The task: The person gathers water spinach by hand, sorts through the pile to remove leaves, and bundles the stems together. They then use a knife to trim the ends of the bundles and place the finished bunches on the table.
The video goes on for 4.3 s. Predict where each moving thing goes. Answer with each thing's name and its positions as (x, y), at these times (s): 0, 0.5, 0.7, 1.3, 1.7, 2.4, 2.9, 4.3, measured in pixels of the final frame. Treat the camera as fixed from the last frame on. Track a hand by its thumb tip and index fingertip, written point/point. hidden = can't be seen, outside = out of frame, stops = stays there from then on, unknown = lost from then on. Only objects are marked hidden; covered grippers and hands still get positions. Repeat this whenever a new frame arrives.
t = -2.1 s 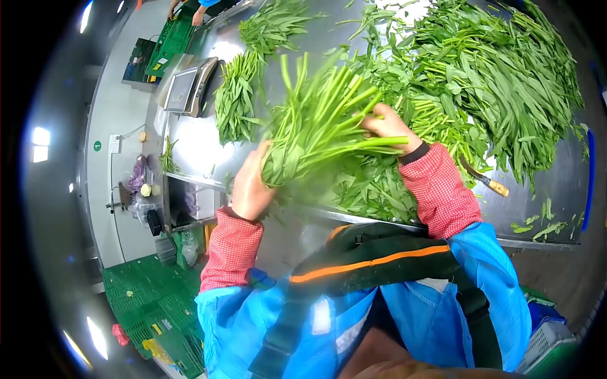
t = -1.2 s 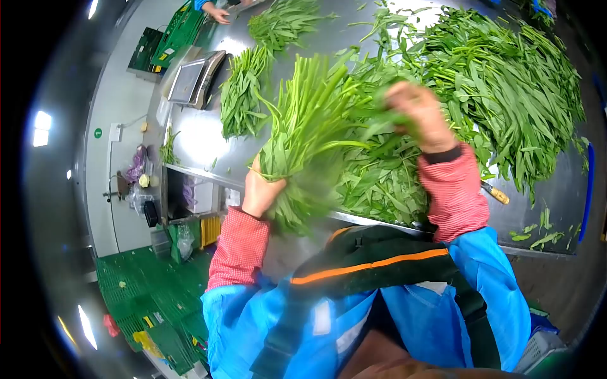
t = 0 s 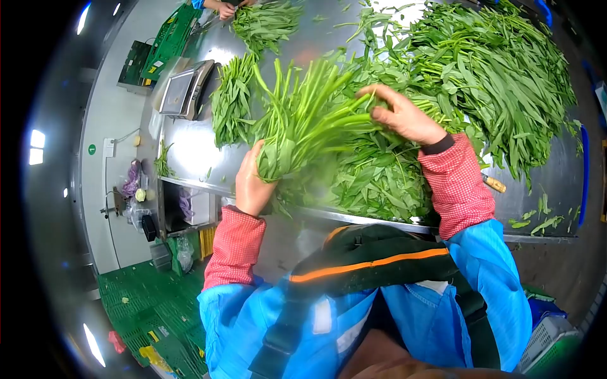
bunch of water spinach: (299, 128) (294, 131) (296, 131) (289, 151) (281, 152) (273, 153) (281, 152) (269, 149)
left hand: (277, 168)/(264, 140) (257, 165)/(267, 136) (260, 162)/(271, 134) (252, 169)/(263, 145) (255, 163)/(272, 140) (240, 167)/(249, 144) (251, 171)/(240, 145) (261, 180)/(259, 157)
right hand: (367, 111)/(361, 99) (345, 104)/(361, 84) (338, 121)/(345, 103) (400, 91)/(410, 86) (315, 125)/(333, 109) (395, 87)/(392, 76) (319, 115)/(321, 98) (302, 130)/(302, 120)

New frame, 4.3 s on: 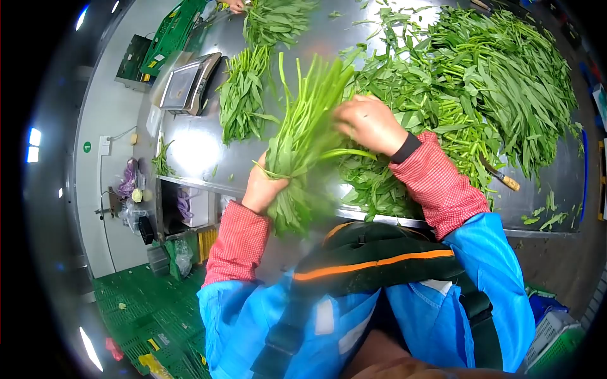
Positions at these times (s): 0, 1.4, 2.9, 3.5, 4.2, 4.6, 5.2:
bunch of water spinach: (299, 142) (266, 180) (328, 155) (353, 149) (323, 142) (327, 106) (222, 92)
left hand: (289, 177)/(286, 151) (252, 211)/(271, 191) (328, 202)/(318, 165) (357, 175)/(314, 120) (343, 150)/(333, 130) (339, 145)/(305, 107) (253, 109)/(225, 76)
right hand: (341, 123)/(340, 112) (395, 98)/(387, 92) (355, 92)/(318, 104) (363, 86)/(331, 99) (324, 146)/(316, 105) (317, 67)/(318, 55) (208, 82)/(218, 62)

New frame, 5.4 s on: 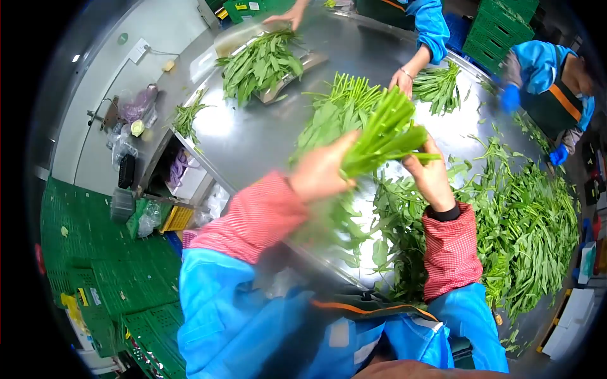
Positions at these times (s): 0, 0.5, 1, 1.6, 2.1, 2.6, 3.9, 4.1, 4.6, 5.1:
bunch of water spinach: (365, 156) (275, 129) (272, 151) stops
bunch of water spinach: hidden hidden hidden hidden (530, 242) (530, 242) (537, 240) (529, 239) (550, 239) (522, 253)
left hand: (346, 180)/(355, 133) (287, 140)/(269, 109) (349, 178)/(346, 153) (450, 301)/(457, 287) (480, 318)/(484, 308) (481, 311)/(486, 303) (487, 300)/(491, 293) (494, 301)/(499, 295) (550, 251)/(547, 245) (539, 229)/(540, 235)
right hand: (398, 157)/(408, 125) (384, 211)/(387, 198) (408, 243)/(403, 223) (518, 281)/(527, 273) (533, 251)/(552, 241) (543, 244)/(561, 230) (533, 252)/(547, 242) (540, 247)/(550, 235) (564, 245)/(565, 238) (548, 262)/(558, 252)

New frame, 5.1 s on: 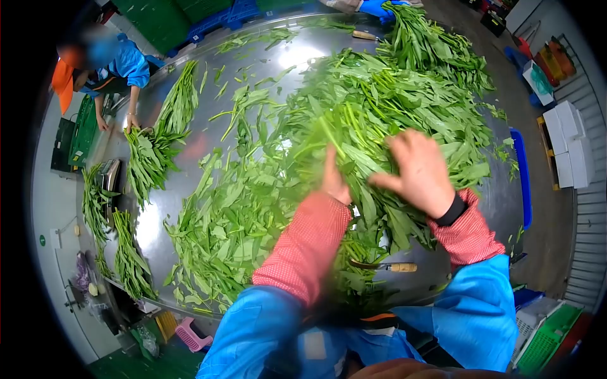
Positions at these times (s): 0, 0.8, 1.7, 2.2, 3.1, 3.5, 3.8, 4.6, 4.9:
bunch of water spinach: (370, 171) (400, 143) (408, 138) (420, 139) (419, 195) (343, 215) (199, 179) (254, 233) (258, 233)
curved knife with wooden handle: (385, 267) (385, 267) (385, 267) (385, 267) (385, 267) (382, 267) (379, 268) (323, 251) (320, 245)
left hand: (327, 141)/(360, 137) (405, 139)/(401, 126) (411, 120)/(416, 121) (402, 135)/(390, 125) (425, 263)/(439, 225) (359, 303)/(378, 265) (230, 315)/(215, 292) (291, 270)/(288, 253) (291, 268)/(279, 254)
right hand: (377, 176)/(394, 142) (401, 147)/(406, 113) (404, 153)/(423, 103) (423, 135)/(420, 116) (426, 248)/(462, 191) (348, 327)/(385, 277) (392, 286)/(402, 270) (326, 287)/(330, 288) (326, 275)/(327, 274)

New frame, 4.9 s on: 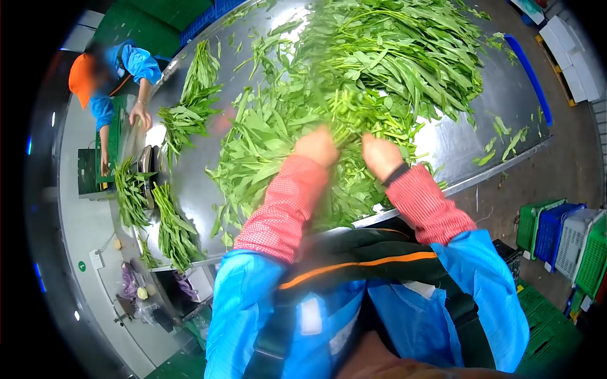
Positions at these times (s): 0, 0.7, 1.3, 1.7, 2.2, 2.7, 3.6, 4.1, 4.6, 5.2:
bunch of water spinach: (299, 142) (260, 142) (212, 148) (262, 138) (248, 134) (247, 160) (243, 172) (245, 175) (248, 185) (257, 178)
curved knife with wooden handle: (358, 136) (414, 141) (420, 159) stops
left hand: (335, 148)/(322, 137) (254, 126)/(249, 116) (169, 113)/(178, 107) (242, 160)/(218, 132) (262, 168)/(234, 144) (217, 187)/(221, 154) (207, 198)/(209, 166) (214, 209)/(211, 176) (229, 207)/(212, 186) (237, 200)/(225, 177)
right hand: (370, 145)/(371, 146) (414, 154)/(417, 148) (239, 180)/(231, 102) (265, 143)/(254, 127) (265, 156)/(257, 145) (288, 131)/(294, 105) (270, 119)/(273, 103) (274, 124)/(277, 111) (308, 101)/(296, 82) (273, 123)/(255, 99)

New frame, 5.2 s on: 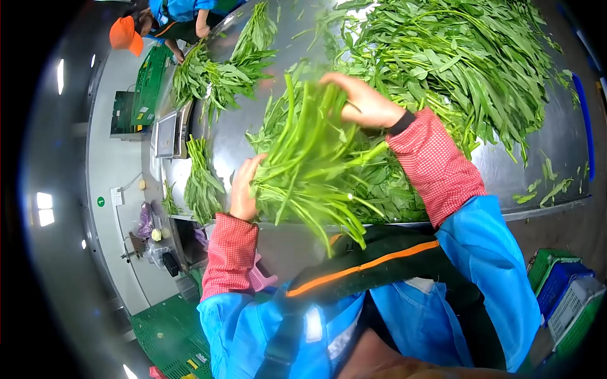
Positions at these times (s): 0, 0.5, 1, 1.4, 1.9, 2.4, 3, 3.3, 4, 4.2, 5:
bunch of water spinach: (299, 161) (280, 159) (269, 174) (260, 187) (260, 190) (269, 180) (262, 169) (267, 163) (279, 154) (279, 151) (279, 148)
left hand: (273, 179)/(265, 154) (254, 184)/(257, 173) (258, 200)/(261, 189) (251, 219)/(260, 208) (259, 231)/(273, 212) (268, 217)/(270, 197) (250, 196)/(244, 180) (258, 194)/(255, 179) (239, 181)/(240, 154) (256, 172)/(243, 149) (255, 172)/(243, 153)
right hand: (327, 110)/(312, 80) (340, 95)/(338, 81) (317, 109)/(317, 104) (399, 64)/(390, 64) (353, 81)/(344, 77) (311, 167)/(310, 139) (338, 158)/(327, 107) (330, 116)/(326, 113) (319, 127)/(311, 117) (315, 137)/(313, 127) (313, 129)/(312, 117)

